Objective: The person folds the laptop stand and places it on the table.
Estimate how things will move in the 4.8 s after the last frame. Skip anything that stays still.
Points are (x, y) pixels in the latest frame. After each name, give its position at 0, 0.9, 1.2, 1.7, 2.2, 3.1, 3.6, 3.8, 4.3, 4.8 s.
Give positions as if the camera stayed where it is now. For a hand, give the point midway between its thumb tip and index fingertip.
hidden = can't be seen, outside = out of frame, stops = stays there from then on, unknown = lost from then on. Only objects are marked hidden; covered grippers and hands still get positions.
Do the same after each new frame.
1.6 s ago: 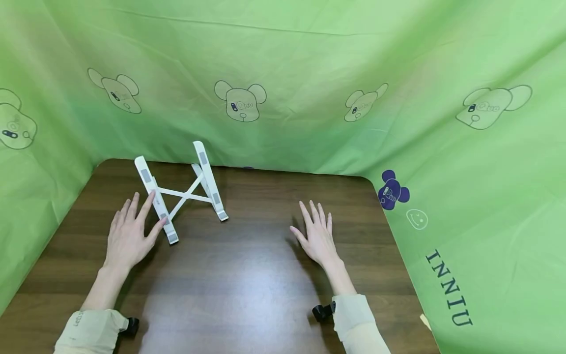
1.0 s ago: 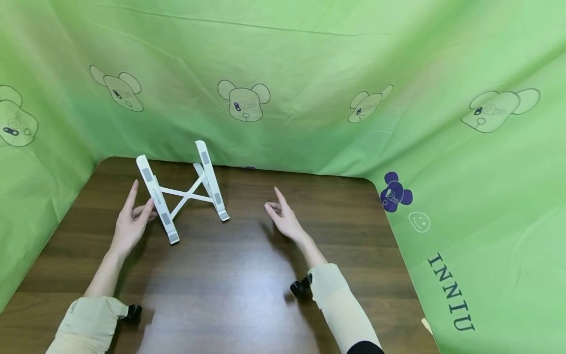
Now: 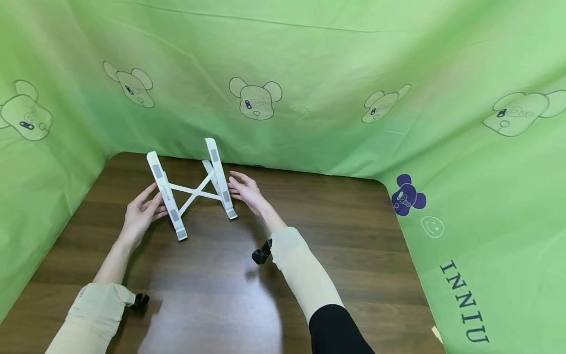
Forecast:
white folding laptop stand: (196, 192) (203, 199) (208, 200) (213, 203) (218, 208) (228, 214) (236, 218) stops
left hand: (173, 189) (185, 195) (190, 195) (197, 197) (202, 200) (214, 204) (222, 206) stops
right hand: (246, 175) (244, 186) (249, 189) (255, 193) (259, 199) (271, 209) (280, 213) stops

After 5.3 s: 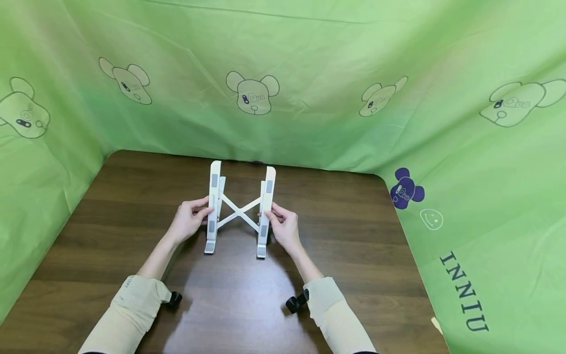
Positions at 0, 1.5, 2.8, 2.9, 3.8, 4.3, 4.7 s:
left hand: (227, 203) (232, 202) (236, 202) (236, 202) (240, 203) stops

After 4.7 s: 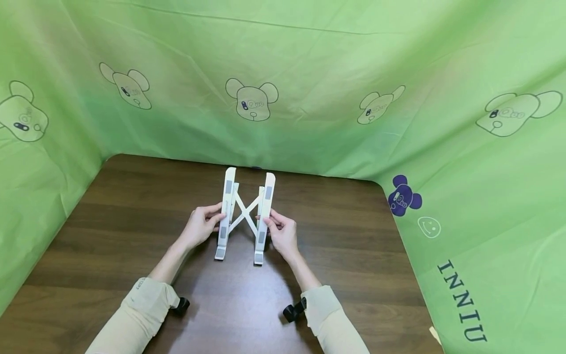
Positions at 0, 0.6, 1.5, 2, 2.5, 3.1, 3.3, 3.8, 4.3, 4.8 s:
white folding laptop stand: (245, 212) (247, 212) (251, 213) (255, 214) (259, 216) stops
left hand: (240, 210) (243, 211) (250, 211) (259, 213) (266, 214) (267, 214) (268, 214) (265, 220) (265, 230) (268, 235)
right hand: (279, 213) (278, 214) (279, 214) (280, 215) (279, 215) (279, 214) (279, 214) (286, 208) (286, 186) (285, 188)

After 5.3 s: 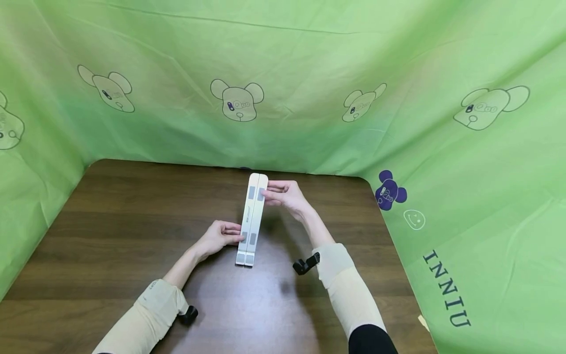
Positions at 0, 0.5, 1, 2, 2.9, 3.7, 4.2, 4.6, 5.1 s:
white folding laptop stand: (252, 218) (252, 217) (253, 216) (254, 215) (255, 215) (256, 211) stops
left hand: (259, 234) (258, 232) (257, 228) (256, 225) (245, 242) (238, 231) (236, 225) (236, 221) (237, 216)
right hand: (278, 188) (282, 188) (285, 189) (289, 189) (292, 184) (295, 186) (297, 187) stops

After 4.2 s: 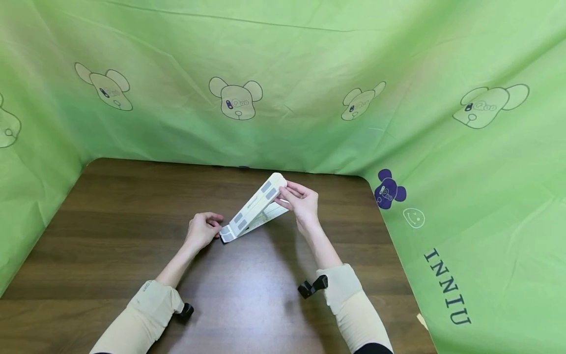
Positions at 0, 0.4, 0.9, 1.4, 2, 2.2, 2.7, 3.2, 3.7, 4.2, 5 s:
left hand: (235, 224) (235, 220) (235, 215) (236, 211) (237, 204) (237, 204) (238, 201) (239, 198) (238, 204) (241, 221) (243, 224)
right hand: (296, 186) (298, 185) (300, 185) (300, 188) (298, 188) (297, 187) (296, 190) (292, 195) (299, 199) (302, 223) (301, 231)

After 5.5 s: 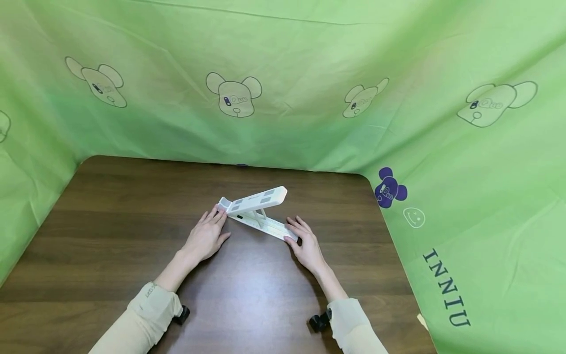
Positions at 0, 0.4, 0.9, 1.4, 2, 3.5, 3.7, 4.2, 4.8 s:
left hand: (242, 224) (242, 222) (243, 219) (245, 215) (249, 208) (262, 226) stops
right hand: (300, 231) (299, 232) (296, 236) (292, 239) (287, 244) (278, 240) (276, 240) (273, 241) (268, 242)

